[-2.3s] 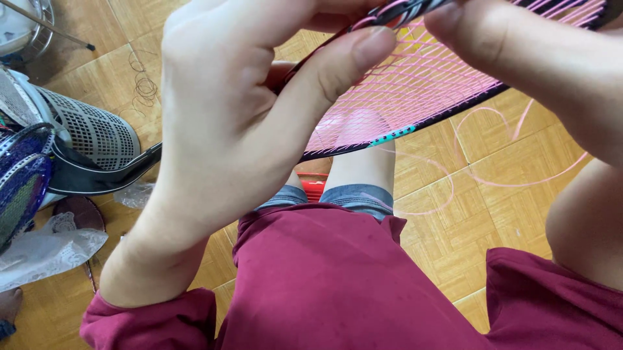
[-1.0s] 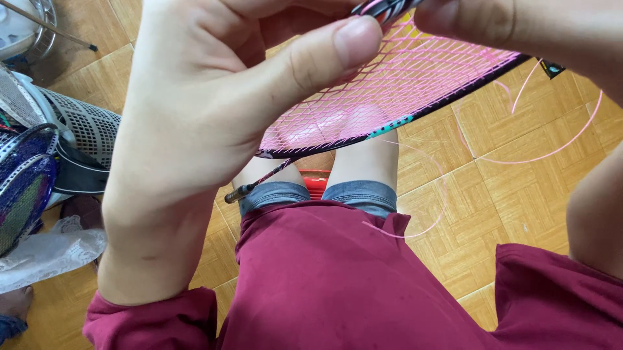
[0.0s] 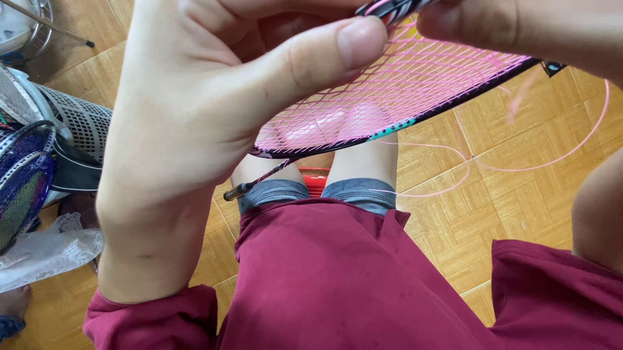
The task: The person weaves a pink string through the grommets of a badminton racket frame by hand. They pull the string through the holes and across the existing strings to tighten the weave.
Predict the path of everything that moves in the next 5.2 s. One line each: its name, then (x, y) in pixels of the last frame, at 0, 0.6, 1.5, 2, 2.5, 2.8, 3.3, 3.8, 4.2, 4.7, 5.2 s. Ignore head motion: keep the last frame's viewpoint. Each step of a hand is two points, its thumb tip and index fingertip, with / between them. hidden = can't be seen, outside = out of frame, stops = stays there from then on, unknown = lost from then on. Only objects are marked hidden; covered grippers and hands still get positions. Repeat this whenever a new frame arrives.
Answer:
badminton racket with pink strings: (399, 78) (399, 79) (397, 82) (401, 88) (405, 87) (400, 86) (366, 81) (369, 74) (356, 84) (363, 87) (404, 48)
loose pink string: (501, 167) (500, 173) (497, 166) (498, 173) (486, 169) (430, 148) (388, 187) (380, 195) (375, 196) (375, 201) (590, 139)
left hand: (350, 56)/(364, 21) (342, 63)/(362, 21) (341, 69)/(357, 19) (348, 79)/(360, 38) (357, 73)/(365, 39) (356, 70)/(372, 26) (347, 42)/outside (346, 58)/(344, 28) (331, 56)/(328, 18) (342, 73)/(339, 25) (355, 88)/(356, 31)

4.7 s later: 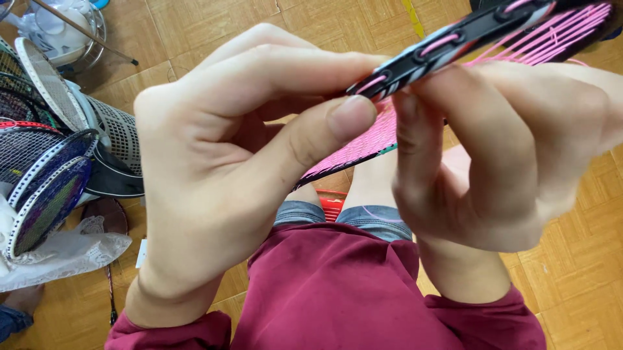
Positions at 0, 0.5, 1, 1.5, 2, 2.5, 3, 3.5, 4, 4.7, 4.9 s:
badminton racket with pink strings: (382, 117) (420, 87) (415, 96) (420, 125) (435, 116) (391, 159) (435, 157) (383, 106) (384, 104) (385, 118) (385, 119)
loose pink string: (385, 216) (575, 178) (533, 67) (465, 194) (519, 180) (450, 228) (599, 268) (582, 171) (604, 104) (446, 89) (445, 92)
left hand: (364, 105)/(365, 66) (374, 118)/(379, 72) (377, 122)/(383, 77) (409, 120)/(405, 95) (398, 129)/(396, 98) (334, 142)/(341, 94) (333, 81)/(335, 99) (262, 75)/(270, 94) (274, 75)/(278, 96) (297, 125)/(293, 138) (297, 128)/(293, 141)
right hand: (416, 88)/(434, 63) (414, 97)/(434, 76) (428, 105)/(448, 80) (444, 105)/(455, 90) (495, 98)/(481, 84) (430, 129)/(431, 116) (452, 153)/(460, 141) (473, 166)/(488, 156) (475, 169)/(496, 157) (437, 101)/(469, 75) (447, 93)/(466, 79)

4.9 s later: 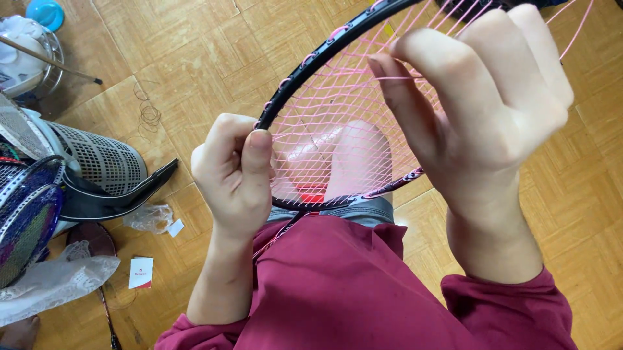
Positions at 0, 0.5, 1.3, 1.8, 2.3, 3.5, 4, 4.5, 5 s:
badminton racket with pink strings: (350, 112) (348, 111) (349, 113) (371, 110) (364, 107) (393, 103) (387, 102) stops
loose pink string: (399, 78) (396, 81) (389, 81) (399, 141) (401, 125) (480, 94) (473, 91) (466, 90) (464, 89)
left hand: (263, 132)/(265, 145) (263, 136)/(264, 150) (261, 138)/(262, 149) (250, 145)/(254, 151) (251, 153)/(253, 155) (324, 66)/(315, 39) (333, 47)/(329, 25) (325, 48)/(320, 33) (318, 51)/(311, 45)
right hand: (402, 78)/(415, 63) (394, 78)/(411, 58) (394, 92)/(420, 63) (390, 106)/(412, 96) (398, 96)/(417, 91) (523, 132)/(508, 125) (531, 132)/(512, 128) (531, 131)/(511, 130) (528, 132)/(507, 138)

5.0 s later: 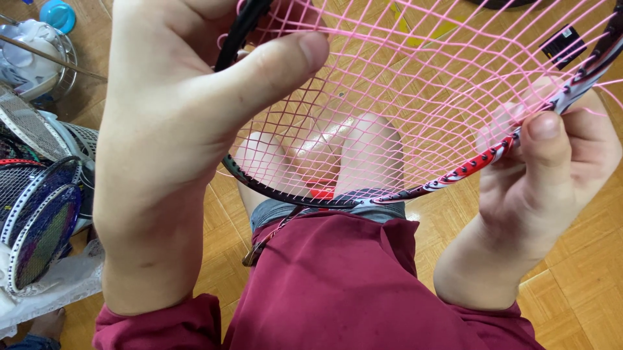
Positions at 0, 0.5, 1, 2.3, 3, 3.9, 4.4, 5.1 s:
badminton racket with pink strings: (385, 97) (384, 98) (379, 100) (365, 102) (359, 103) (356, 98) (313, 87) (295, 73)
loose pink string: (467, 83) (467, 84) (466, 87) (505, 75) (542, 91) (566, 114) (601, 69) (586, 88)
left hand: (307, 48)/(299, 43) (292, 53)/(291, 36) (284, 54)/(292, 25) (306, 56)/outside (301, 63)/(295, 7) (260, 85)/outside (279, 188)/(291, 185) (269, 164)/(270, 173)
right hand: (547, 125)/(523, 132) (543, 123)/(522, 125) (541, 124)/(518, 124) (511, 126)/(502, 125) (500, 126)/(493, 126) (485, 129)/(483, 129) (452, 118)/(443, 109) outside

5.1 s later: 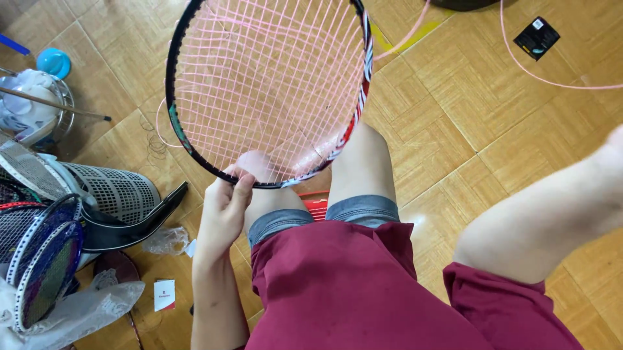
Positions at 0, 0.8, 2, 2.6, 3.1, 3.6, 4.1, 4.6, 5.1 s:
badminton racket with pink strings: (268, 87) (284, 111) (296, 122) (291, 125) (296, 127) (296, 128) (296, 129) (307, 125) (308, 128)
loose pink string: (535, 76) (511, 108) (506, 118) (502, 120) (541, 108) (537, 109) (533, 105) (532, 97) (527, 90)
left hand: (251, 176)/(254, 185) (245, 206)/(255, 211) (247, 213)/(258, 216) (246, 213)/(257, 216) (247, 213)/(259, 215) (247, 213)/(258, 216) (248, 215)/(258, 217) (255, 217)/(263, 219) (257, 220)/(270, 217)
right hand: outside/(611, 114) (498, 174)/(511, 160) (473, 159)/(502, 137) (457, 163)/(490, 139) (457, 179)/(497, 144) (468, 165)/(495, 152) (471, 166)/(495, 147) (479, 151)/(499, 137) (508, 149)/(509, 141)

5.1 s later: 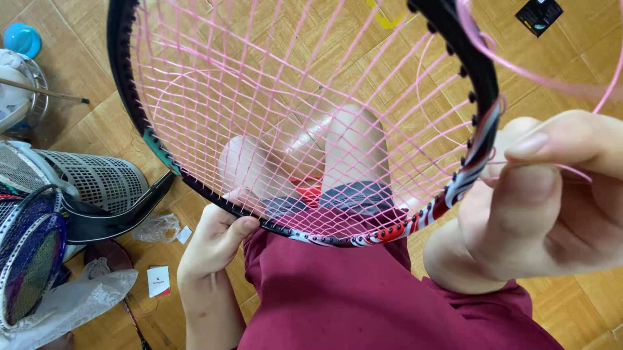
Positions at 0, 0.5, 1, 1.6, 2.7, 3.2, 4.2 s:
badminton racket with pink strings: (302, 122) (303, 128) (302, 121) (284, 113) (264, 102) (266, 100) (254, 104)
loose pink string: (555, 87) (542, 124) (588, 97) (558, 61) (401, 47) (449, 33) (474, 47)
left hand: (251, 221)/(264, 216) (251, 228)/(268, 213) (255, 223)/(266, 218) (249, 218)/(260, 208) (243, 207)/(242, 202) (256, 202)/(259, 199) (251, 209)/(253, 192)
right hand: (531, 154)/(528, 142) (517, 178)/(531, 160) (529, 151)/(538, 131) (504, 137)/(524, 114) (435, 77)/(436, 48) (468, 80)/(487, 44) (468, 91)/(476, 76)

